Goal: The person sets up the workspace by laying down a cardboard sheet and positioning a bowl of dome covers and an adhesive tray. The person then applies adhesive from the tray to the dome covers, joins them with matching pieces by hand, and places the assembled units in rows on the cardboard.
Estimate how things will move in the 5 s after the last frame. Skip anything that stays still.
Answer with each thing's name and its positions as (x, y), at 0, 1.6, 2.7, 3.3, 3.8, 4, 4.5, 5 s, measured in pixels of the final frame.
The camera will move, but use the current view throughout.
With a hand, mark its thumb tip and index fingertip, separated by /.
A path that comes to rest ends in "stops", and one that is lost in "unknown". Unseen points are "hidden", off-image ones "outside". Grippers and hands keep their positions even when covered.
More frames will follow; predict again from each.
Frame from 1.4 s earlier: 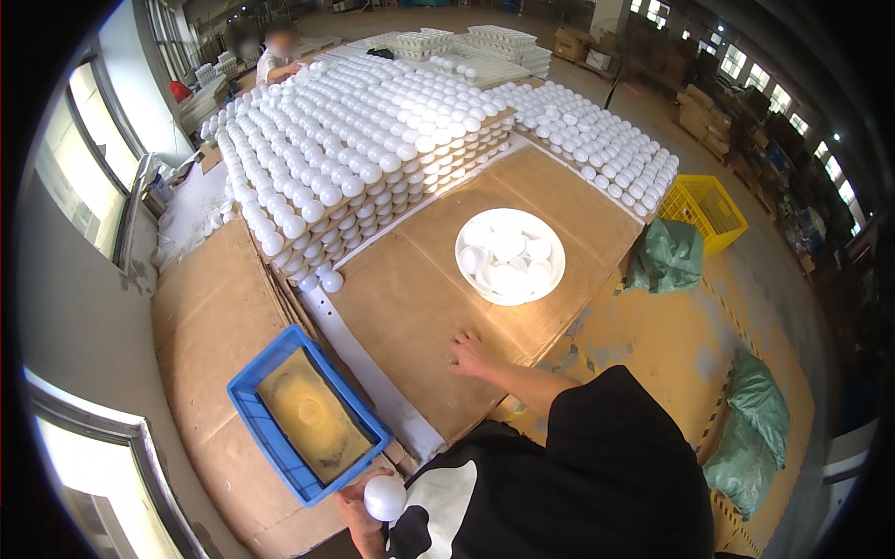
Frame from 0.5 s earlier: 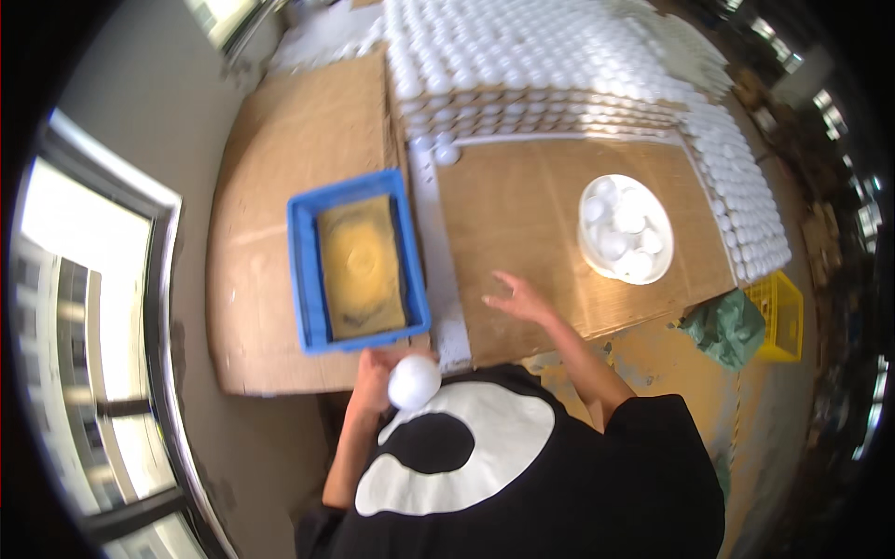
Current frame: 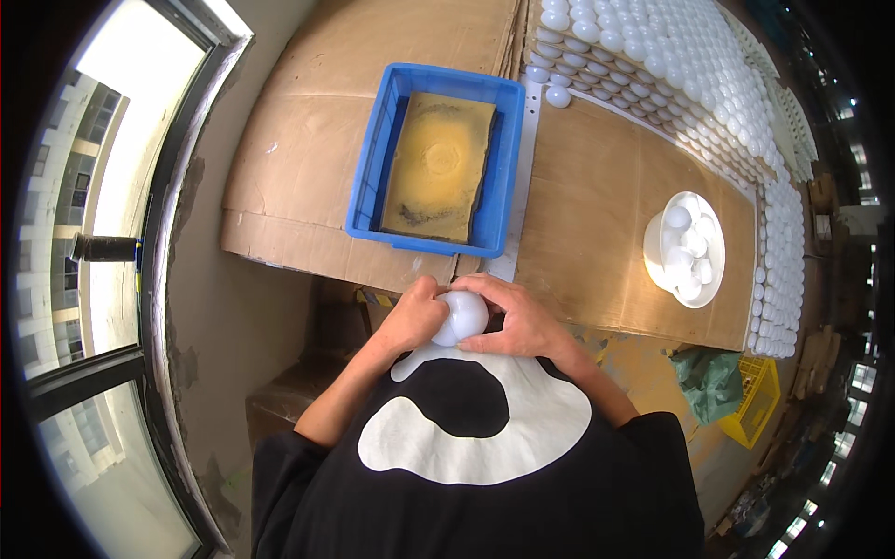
white plastic dome cover: (463, 316) (437, 158) (551, 119) stops
white plastic dome cover: hidden (399, 331) (452, 353) (445, 343) (461, 311) (460, 280) (449, 153) (444, 157)
white plastic dome cover: hidden hidden hidden hidden (442, 316) (429, 322) (372, 351) (382, 344)
left hand: (435, 308)/(448, 307) (387, 322)/(412, 313) (436, 334)/(457, 349) (431, 321)/(454, 329) (429, 297)/(437, 293) (415, 312)/(432, 308) (359, 348)/(382, 344) (368, 339)/(393, 338)
right hand: (467, 346)/(455, 288) (444, 172)/(442, 144) (542, 128)/(563, 114) (546, 152)/(564, 141) (463, 335)/(457, 292) (458, 298)/(463, 273) (442, 151)/(452, 126) (447, 171)/(440, 142)

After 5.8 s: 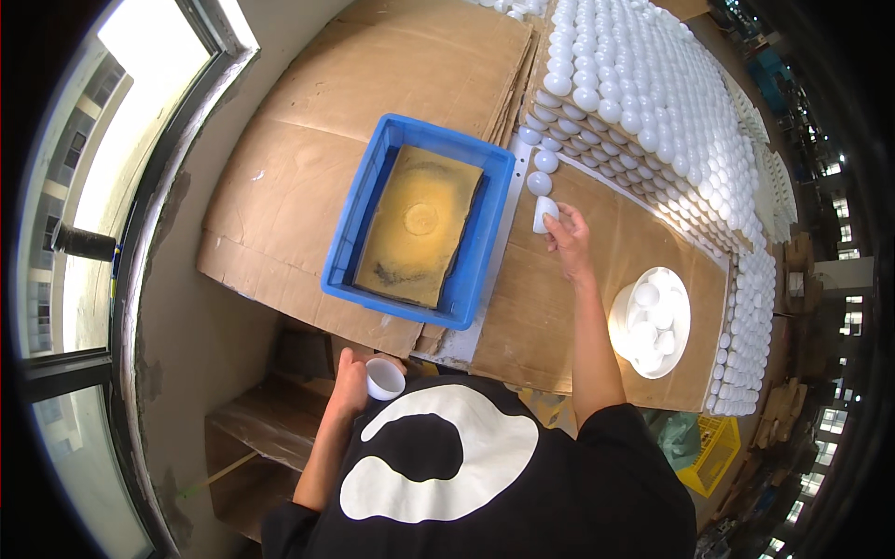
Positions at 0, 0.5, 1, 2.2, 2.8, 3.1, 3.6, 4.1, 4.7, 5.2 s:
white plastic dome cover: (383, 377) (399, 379) (397, 372) (424, 223) (419, 224) (423, 219) (546, 254) (530, 232) stops
left hand: (365, 368)/(379, 365) (387, 375)/(406, 377) (383, 360)/(406, 367) (339, 368)/(355, 365) (337, 382)/(348, 378) (341, 378)/(353, 374) (353, 378)/(368, 375) (360, 383)/(377, 380) (355, 384)/(371, 382) (352, 381)/(366, 381)
right hand: (545, 218)/(548, 206) (530, 218)/(546, 201) (527, 238)/(538, 225) (422, 238)/(436, 203) (424, 238)/(424, 208) (428, 229)/(434, 200) (539, 257)/(554, 243) (521, 240)/(541, 226) (518, 233)/(539, 224) (522, 234)/(547, 226)

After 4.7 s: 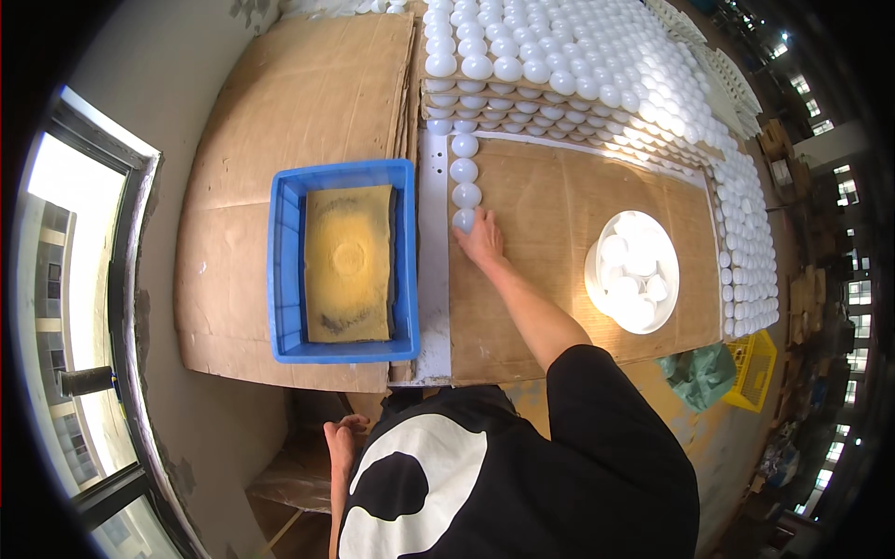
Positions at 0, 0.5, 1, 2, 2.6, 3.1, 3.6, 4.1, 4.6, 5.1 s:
white plastic dome cover: hidden hidden hidden (638, 298) (454, 428) (402, 445) (389, 447) (378, 411) (352, 253) (355, 254)
white plastic dome cover: hidden hidden hidden hidden hidden hidden (372, 453) (359, 440) (345, 442) (354, 435)
white plastic dome cover: hidden hidden hidden hidden hidden hidden (358, 455) (346, 447) (334, 448) (342, 441)
white plastic dome cover: hidden hidden hidden (648, 281) (430, 413) (371, 448) (344, 458) (333, 452) (325, 455) (331, 447)
left hand: (348, 431)/(363, 424) (344, 429)/(359, 424) (365, 408)/(360, 409) (402, 411)/(414, 402) (420, 431)/(439, 390) (345, 435)/(359, 422) (327, 451)/(351, 430) (289, 443)/(348, 417) (302, 444)/(331, 425) (308, 437)/(339, 420)
right hand: (457, 230)/(476, 213) (460, 230)/(484, 211) (593, 285)/(623, 266) (635, 302)/(645, 270) (446, 444)/(424, 403) (386, 479)/(376, 439) (368, 475)/(355, 427) (377, 429)/(360, 386) (356, 267)/(338, 240) (358, 268)/(347, 246)

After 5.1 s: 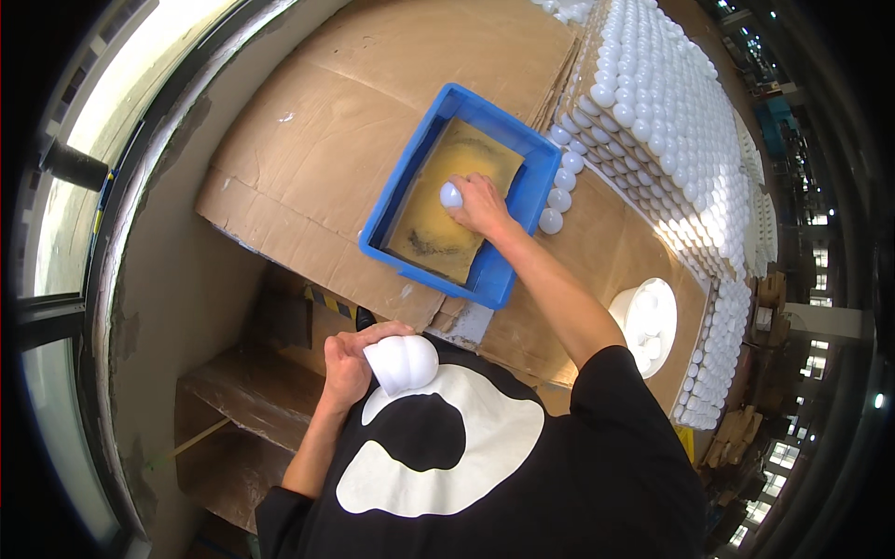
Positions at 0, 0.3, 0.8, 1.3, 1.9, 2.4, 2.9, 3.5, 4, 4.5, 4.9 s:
white plastic dome cover: (453, 194) (520, 187) (536, 242) stops
white plastic dome cover: (420, 361) (443, 359) (486, 359) (465, 364) (456, 363) (457, 194) (450, 196) (563, 241) (532, 266) (540, 263) (540, 263)
white plastic dome cover: (400, 363) (416, 361) (450, 362) (435, 366) (427, 361) (383, 367) (383, 369) (433, 361) (457, 360) (443, 361) (412, 360)
white plastic dome cover: (383, 366) (397, 360) (436, 361) (417, 367) (405, 361) (364, 370) (363, 374) (411, 364) (436, 361) (414, 360) (383, 366)
left hand: (363, 346)/(401, 339) (386, 338)/(421, 335) (432, 340)/(445, 340) (409, 346)/(436, 342) (388, 334)/(427, 332) (353, 347)/(384, 341) (353, 347)/(383, 344) (411, 339)/(435, 339) (438, 338)/(457, 339) (416, 337)/(438, 333) (380, 361)/(398, 343)
right hand: (454, 207)/(453, 182) (515, 202)/(530, 177) (528, 249)/(546, 233) (516, 293)/(521, 267) (460, 379)/(453, 328) (457, 208)/(464, 176) (453, 208)/(456, 181) (550, 249)/(566, 230) (520, 275)/(539, 259) (451, 385)/(438, 330) (421, 386)/(405, 333)

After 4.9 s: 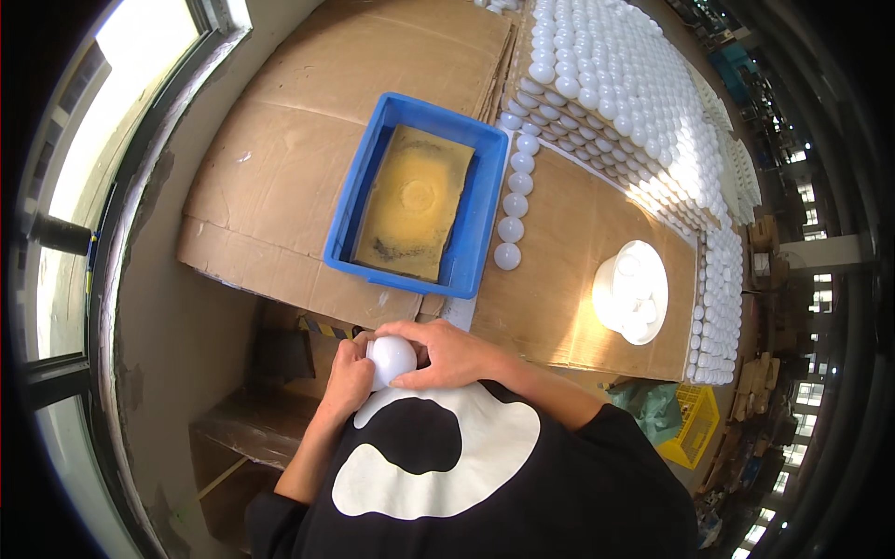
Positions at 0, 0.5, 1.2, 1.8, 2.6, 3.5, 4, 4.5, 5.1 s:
white plastic dome cover: (393, 361) (416, 197) (413, 198) (525, 247) (496, 280) stops
white plastic dome cover: (368, 372) (331, 385) (340, 380) (383, 361) (414, 353) (428, 206) (412, 195) (434, 188) (520, 302)
left hand: (365, 367)/(380, 348) (329, 388)/(347, 375) (333, 384)/(352, 375) (369, 364)/(390, 356) (397, 355)/(416, 351) (349, 362)/(360, 358) (317, 387)/(332, 380) (218, 226)/(230, 210) (249, 233)/(266, 225)
right hand: (403, 383)/(381, 334) (416, 213)/(423, 178) (413, 213)/(415, 183) (516, 256)/(530, 235) (489, 291)/(507, 268) (423, 219)/(434, 182) (416, 207)/(416, 177) (430, 200)/(442, 170) (510, 309)/(534, 293)

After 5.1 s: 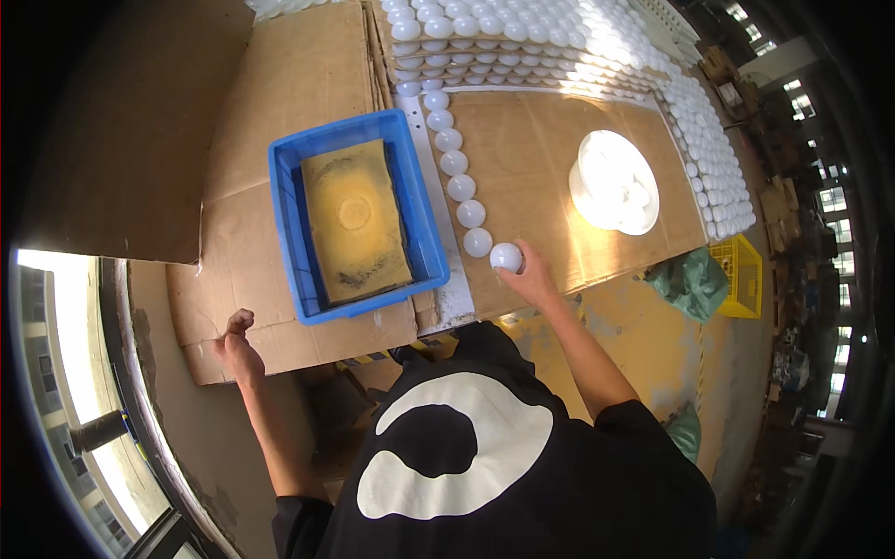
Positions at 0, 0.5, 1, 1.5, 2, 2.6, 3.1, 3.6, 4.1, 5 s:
white plastic dome cover: (506, 259) (485, 274) stops
white plastic dome cover: hidden hidden hidden hidden (603, 195) (517, 333) (495, 366) (383, 232) (357, 214) (459, 216)
white plastic dome cover: hidden hidden hidden hidden (593, 193) (513, 341) (461, 366) (374, 420) (370, 428) (380, 401)
left hand: (238, 334)/(248, 318) (354, 392)/(364, 377) (387, 380)/(397, 370) (410, 369)/(420, 358) (435, 365)/(441, 358) (499, 326)/(488, 324) (453, 367)/(455, 351) (363, 425)/(371, 406) (357, 434)/(364, 415) (366, 403)/(377, 386)
right hand: (501, 268)/(517, 241) (484, 287)/(491, 263) (485, 290)/(493, 260) (597, 169)/(613, 156) (613, 191)/(607, 184) (519, 314)/(503, 310) (506, 368)/(472, 353) (392, 236)/(368, 220) (366, 224)/(350, 198) (459, 234)/(464, 204)

